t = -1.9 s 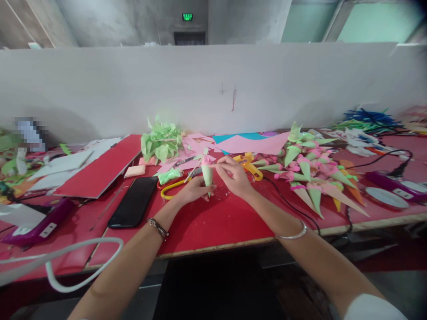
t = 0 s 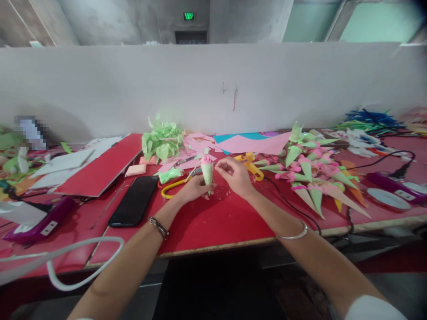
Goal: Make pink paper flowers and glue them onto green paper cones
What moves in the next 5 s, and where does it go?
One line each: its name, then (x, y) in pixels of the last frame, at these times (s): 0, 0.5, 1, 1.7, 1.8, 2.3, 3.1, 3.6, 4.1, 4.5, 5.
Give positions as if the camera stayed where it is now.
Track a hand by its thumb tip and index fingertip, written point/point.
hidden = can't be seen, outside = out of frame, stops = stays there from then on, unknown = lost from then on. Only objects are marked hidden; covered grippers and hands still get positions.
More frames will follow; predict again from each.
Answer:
right hand: (217, 167)/(217, 169) (216, 169)/(215, 171) (215, 170)/(215, 170) (216, 171)/(214, 166) (218, 169)/(213, 168) (217, 169)/(218, 170) (216, 169)/(215, 170) (221, 163)/(221, 166) (219, 166)/(213, 166) (217, 171)/(205, 165) (217, 172)/(204, 165)

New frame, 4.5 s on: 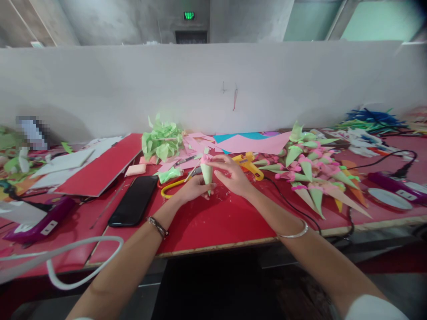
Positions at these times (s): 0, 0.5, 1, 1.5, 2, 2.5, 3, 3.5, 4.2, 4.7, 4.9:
right hand: (217, 171)/(205, 165) (216, 172)/(204, 164) (215, 175)/(203, 165) (215, 173)/(204, 164) (219, 166)/(214, 162) (215, 169)/(216, 167) (215, 169)/(216, 168) (214, 171)/(213, 164) (215, 170)/(214, 168) (217, 165)/(217, 170) (220, 167)/(211, 162)

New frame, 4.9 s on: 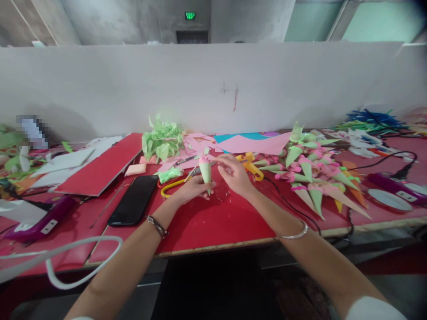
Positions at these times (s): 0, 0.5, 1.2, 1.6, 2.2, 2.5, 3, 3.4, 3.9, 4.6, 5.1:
left hand: (218, 187)/(212, 187) (218, 187)/(214, 189) (218, 184)/(214, 185) (217, 182)/(213, 181) (215, 181)/(212, 182) (213, 179)/(211, 181) (212, 176)/(209, 177) stops
right hand: (220, 167)/(211, 162) (217, 172)/(203, 165) (216, 173)/(204, 166) (216, 172)/(205, 168) (217, 171)/(210, 170) (217, 170)/(215, 170) (217, 167)/(220, 165) (216, 168)/(218, 167) (216, 168)/(218, 167) (221, 164)/(222, 163) (220, 169)/(216, 162)

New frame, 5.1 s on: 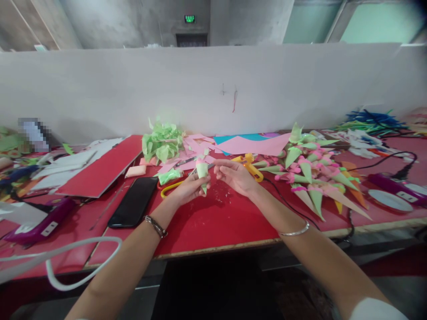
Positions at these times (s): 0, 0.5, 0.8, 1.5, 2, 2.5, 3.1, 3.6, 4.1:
right hand: (220, 170)/(215, 163) (216, 182)/(218, 180) (219, 176)/(215, 179) (215, 174)/(202, 166) (215, 173)/(204, 170) (220, 167)/(216, 173) (215, 176)/(217, 171) (215, 175)/(216, 176) (214, 179)/(213, 177)

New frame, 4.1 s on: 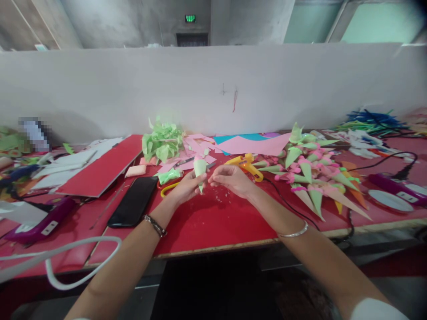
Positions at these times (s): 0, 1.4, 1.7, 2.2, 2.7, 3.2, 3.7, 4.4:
green paper cone with pink flower: (200, 169) (197, 167) (196, 167) (202, 171) (210, 175) stops
left hand: (210, 175)/(209, 175) (205, 169)/(204, 175) (205, 170)/(206, 174) (214, 179)/(211, 180) (217, 191)/(216, 190) (220, 187)/(215, 181) (219, 185)/(214, 181) (220, 186)/(214, 185)
right hand: (214, 179)/(213, 176) (217, 172)/(208, 171) (213, 174)/(209, 173) (217, 167)/(213, 164) (208, 179)/(210, 169) (213, 170)/(209, 165) (217, 167)/(209, 165) (213, 172)/(217, 167)

